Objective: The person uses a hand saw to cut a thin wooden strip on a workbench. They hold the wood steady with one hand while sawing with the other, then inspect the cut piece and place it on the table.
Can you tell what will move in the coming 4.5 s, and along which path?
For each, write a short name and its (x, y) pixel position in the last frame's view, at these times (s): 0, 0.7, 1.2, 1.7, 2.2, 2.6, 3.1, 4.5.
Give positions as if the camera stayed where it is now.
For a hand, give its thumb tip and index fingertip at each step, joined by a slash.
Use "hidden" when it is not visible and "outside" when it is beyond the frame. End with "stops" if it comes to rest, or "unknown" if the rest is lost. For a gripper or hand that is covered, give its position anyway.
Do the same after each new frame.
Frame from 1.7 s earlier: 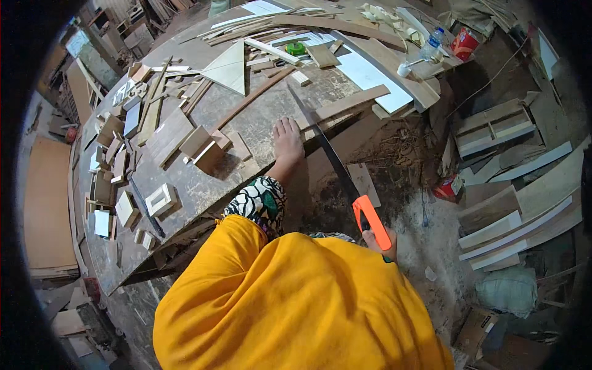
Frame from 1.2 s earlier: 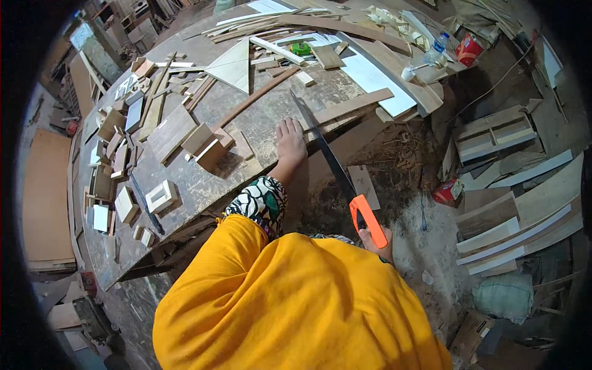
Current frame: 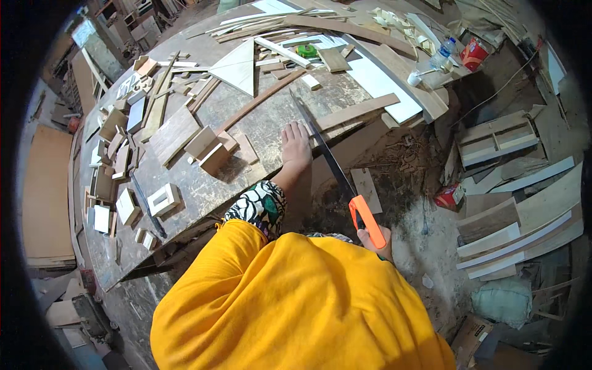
hand saw with orange handle: (339, 174) (351, 189) (348, 189) (346, 186) (344, 184) (343, 183) (349, 191) (345, 180)
right hand: (357, 232)/(364, 235) (368, 249)/(374, 252) (364, 250)/(369, 250) (361, 247)/(367, 247) (360, 245)/(366, 246) (360, 242)/(367, 244) (367, 250)/(372, 252) (360, 240)/(365, 242)

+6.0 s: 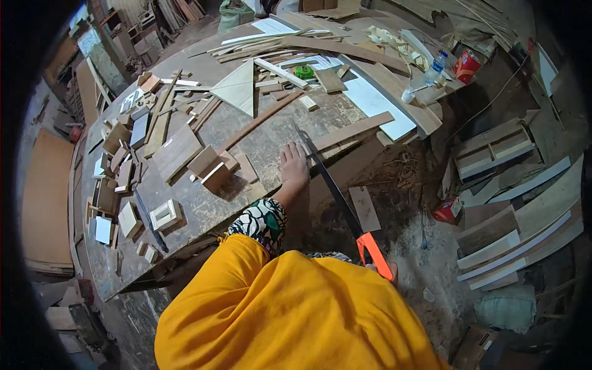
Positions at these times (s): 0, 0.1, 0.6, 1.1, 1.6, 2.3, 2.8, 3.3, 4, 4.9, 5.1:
hand saw with orange handle: (344, 205) (343, 205) (347, 215) (342, 214) (344, 211) (332, 188) (320, 164) (322, 168) (335, 197) (327, 184) (320, 167)
right hand: (365, 263)/(373, 269) (366, 262)/(375, 269) (367, 269)/(375, 277) (356, 273)/(362, 281) (362, 268)/(367, 272) (349, 240)/(354, 247) (336, 213)/(344, 220) (337, 218)/(343, 222) (346, 249)/(352, 255) (341, 232)/(348, 238) (336, 217)/(343, 224)

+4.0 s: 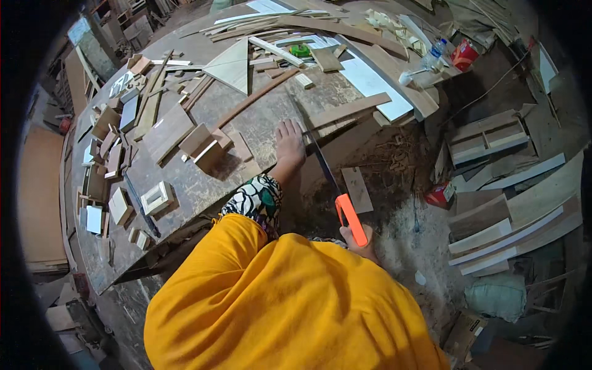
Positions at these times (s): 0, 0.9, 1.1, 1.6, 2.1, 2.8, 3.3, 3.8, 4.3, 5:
hand saw with orange handle: (330, 176) (323, 162) (316, 144) (312, 148) (319, 170) (322, 152) (315, 142) (312, 136) (325, 168) (337, 194)
right hand: (343, 228)/(348, 235) (337, 211)/(345, 218) (332, 196)/(340, 203) (325, 194)/(334, 202) (330, 216)/(339, 222) (337, 203)/(345, 212) (328, 195)/(336, 201) (325, 187)/(333, 194) (336, 219)/(346, 227) (350, 249)/(355, 250)

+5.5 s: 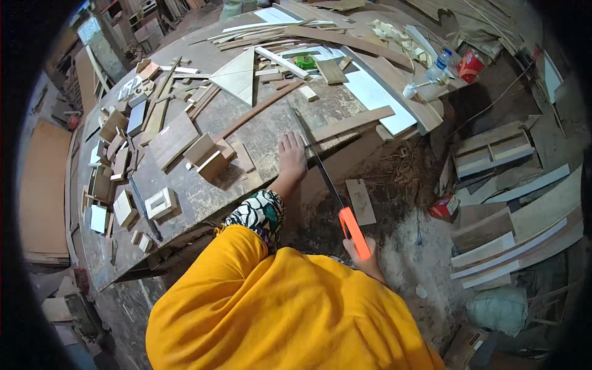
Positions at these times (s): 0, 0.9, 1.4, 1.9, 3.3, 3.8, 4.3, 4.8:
hand saw with orange handle: (332, 187) (323, 169) (373, 161) (367, 196) (343, 187) (331, 179) (330, 184) (328, 185)
right hand: (346, 241)/(352, 247) (332, 220)/(340, 226) (379, 228)/(382, 241) (360, 268)/(365, 272) (365, 250)/(370, 252) (344, 237)/(349, 243) (339, 240)/(347, 241) (337, 236)/(346, 239)

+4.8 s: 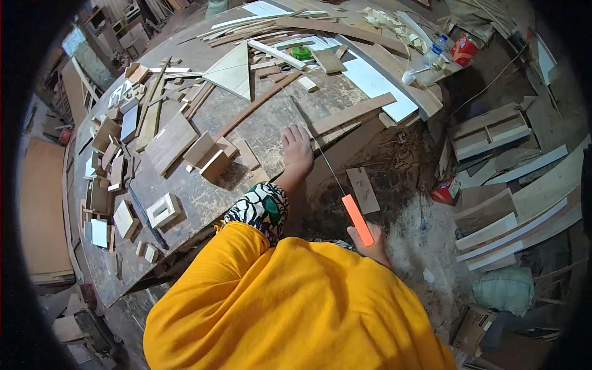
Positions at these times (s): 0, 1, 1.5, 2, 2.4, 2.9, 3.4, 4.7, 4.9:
hand saw with orange handle: (335, 177) (335, 168) (323, 146) (326, 156) (334, 165) (324, 151) (323, 145) (340, 183) (331, 176)
right hand: (349, 228)/(358, 230) (353, 221)/(361, 225) (339, 192)/(346, 198) (339, 200)/(348, 208) (354, 217)/(363, 223) (342, 200)/(349, 207) (338, 191)/(345, 200) (352, 233)/(361, 238) (342, 226)/(352, 232)

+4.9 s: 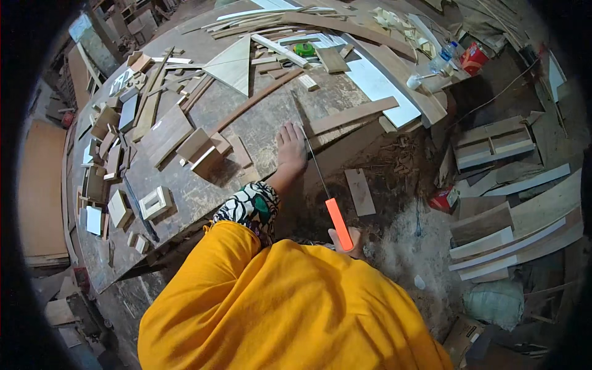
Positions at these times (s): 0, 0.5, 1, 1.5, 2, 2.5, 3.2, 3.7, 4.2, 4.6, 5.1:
hand saw with orange handle: (322, 179) (321, 166) (317, 159) (329, 178) (329, 176) (320, 162) (327, 173) (327, 175) (322, 158) (316, 146) (335, 172)
thin flat wooden strip: (343, 117) (341, 115) (340, 116) (344, 118) (341, 118) (338, 117) (339, 117) (341, 115) (341, 114) (339, 113) (334, 106)
right hand: (330, 229)/(340, 236) (334, 219)/(341, 227) (329, 209)/(338, 215) (340, 231)/(348, 237) (342, 227)/(350, 235) (335, 214)/(344, 221) (341, 225)/(348, 231) (341, 229)/(349, 239) (336, 207)/(341, 213) (330, 192)/(336, 200) (352, 225)/(359, 235)

